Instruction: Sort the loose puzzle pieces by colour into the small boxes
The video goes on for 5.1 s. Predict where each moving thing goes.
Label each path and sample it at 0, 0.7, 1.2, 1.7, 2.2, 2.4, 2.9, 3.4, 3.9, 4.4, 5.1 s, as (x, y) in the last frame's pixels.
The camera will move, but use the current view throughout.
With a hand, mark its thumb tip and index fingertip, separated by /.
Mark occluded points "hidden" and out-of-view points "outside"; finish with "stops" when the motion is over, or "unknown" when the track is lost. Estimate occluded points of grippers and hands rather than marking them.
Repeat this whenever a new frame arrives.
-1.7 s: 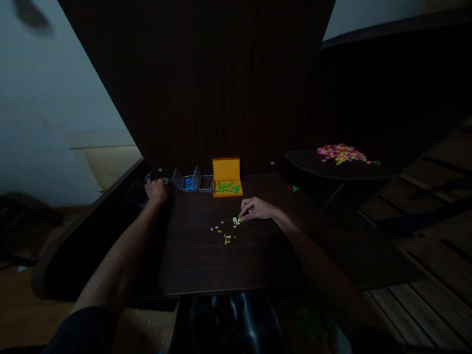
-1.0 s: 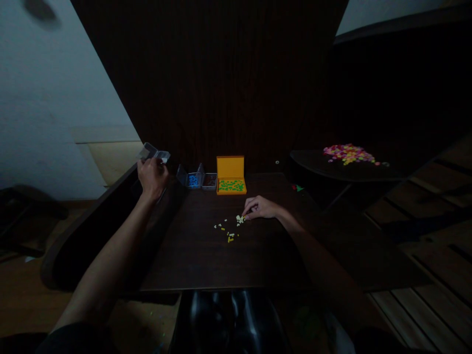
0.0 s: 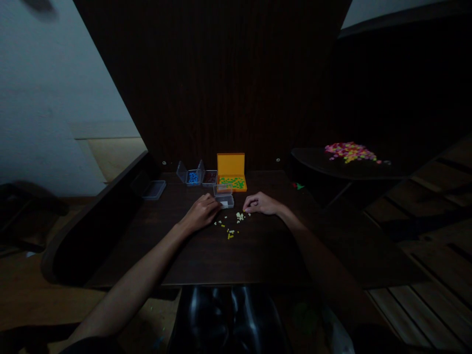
left hand: (221, 209)/(222, 210) (229, 213)/(231, 209) (226, 209)/(228, 207) (222, 205)/(222, 207) (218, 202)/(219, 203) (218, 202)/(220, 203) (226, 206)/(229, 202) (226, 205)/(227, 205) (221, 202)/(222, 203) stops
right hand: (244, 213)/(244, 212) (229, 207)/(230, 209) (228, 206)/(228, 206) (229, 205)/(227, 201) (230, 203)/(228, 200) (231, 202)/(229, 199) (230, 203)/(228, 194) (231, 202)/(228, 196) (246, 211)/(247, 212) stops

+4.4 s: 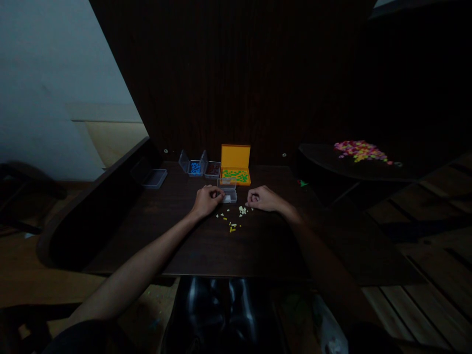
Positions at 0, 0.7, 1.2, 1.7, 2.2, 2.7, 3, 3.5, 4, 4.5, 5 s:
left hand: (222, 194)/(224, 195) (221, 194)/(224, 195) (218, 198)/(223, 197) (220, 199)/(224, 198) (230, 206)/(231, 198) (233, 208)/(231, 202) (231, 204)/(232, 197) (230, 199)/(230, 198) (223, 196)/(224, 197) stops
right hand: (247, 206)/(250, 206) (249, 205)/(248, 205) (248, 204)/(247, 205) (246, 202)/(244, 203) (236, 197)/(237, 199) (237, 198)/(237, 199) (236, 199)/(236, 199) (231, 198)/(232, 199) (237, 221)/(238, 221) (237, 228)/(235, 230) (239, 228)/(235, 230)

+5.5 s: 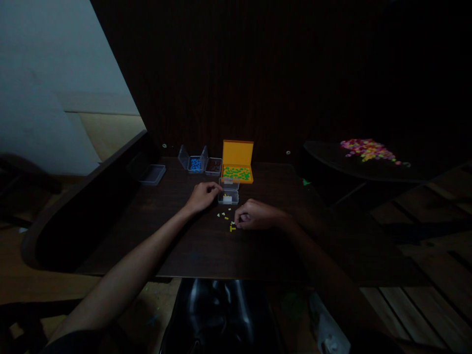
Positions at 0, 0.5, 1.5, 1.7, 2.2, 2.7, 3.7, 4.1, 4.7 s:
left hand: (218, 190)/(222, 192) (223, 199)/(225, 193) (222, 209)/(224, 203) (221, 216)/(225, 215) (223, 218)/(226, 221) (224, 218)/(226, 221) (225, 215)/(226, 218) (224, 198)/(224, 200) (229, 201)/(232, 202)
right hand: (239, 225)/(238, 228) (238, 204)/(237, 204) (240, 199)/(237, 200) (239, 199)/(237, 201) (241, 201)/(239, 203) (238, 201)/(235, 202) (244, 226)/(242, 227) stops

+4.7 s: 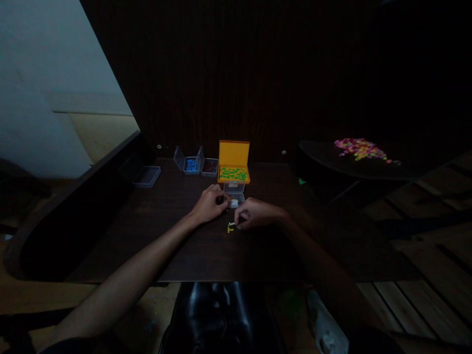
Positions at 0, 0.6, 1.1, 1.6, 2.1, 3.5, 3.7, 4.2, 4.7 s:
right hand: (241, 227)/(237, 228) (241, 228)/(237, 229) (241, 200)/(239, 200) (240, 200)/(237, 200) (240, 200)/(237, 201) (242, 200)/(237, 198) (242, 200)/(236, 198) (241, 200)/(237, 201) (235, 230)/(234, 224)

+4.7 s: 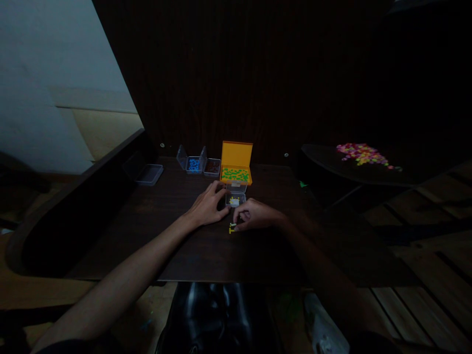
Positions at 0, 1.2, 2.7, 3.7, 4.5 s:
small yellow puzzle piece: (232, 230) (233, 228) (233, 223) (241, 203) hidden
right hand: (236, 231)/(235, 225) (238, 225)/(231, 225) (234, 223)/(232, 225) (244, 203)/(241, 204) (244, 200)/(241, 203)

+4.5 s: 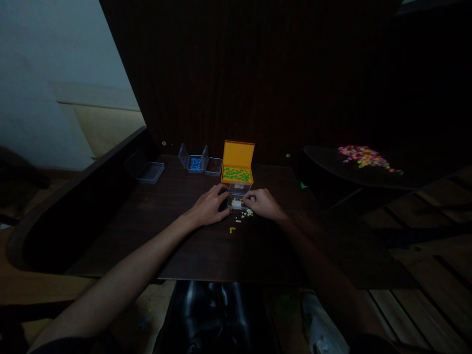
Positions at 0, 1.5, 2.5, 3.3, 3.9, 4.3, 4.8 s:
small yellow puzzle piece: (233, 228) (236, 210) (243, 199) (242, 199) hidden hidden hidden
right hand: (245, 200)/(242, 203) (238, 212)/(237, 213) (245, 200)/(245, 204) (244, 201)/(242, 204) (242, 209)/(239, 205) (243, 209)/(239, 206) (231, 230)/(234, 226)

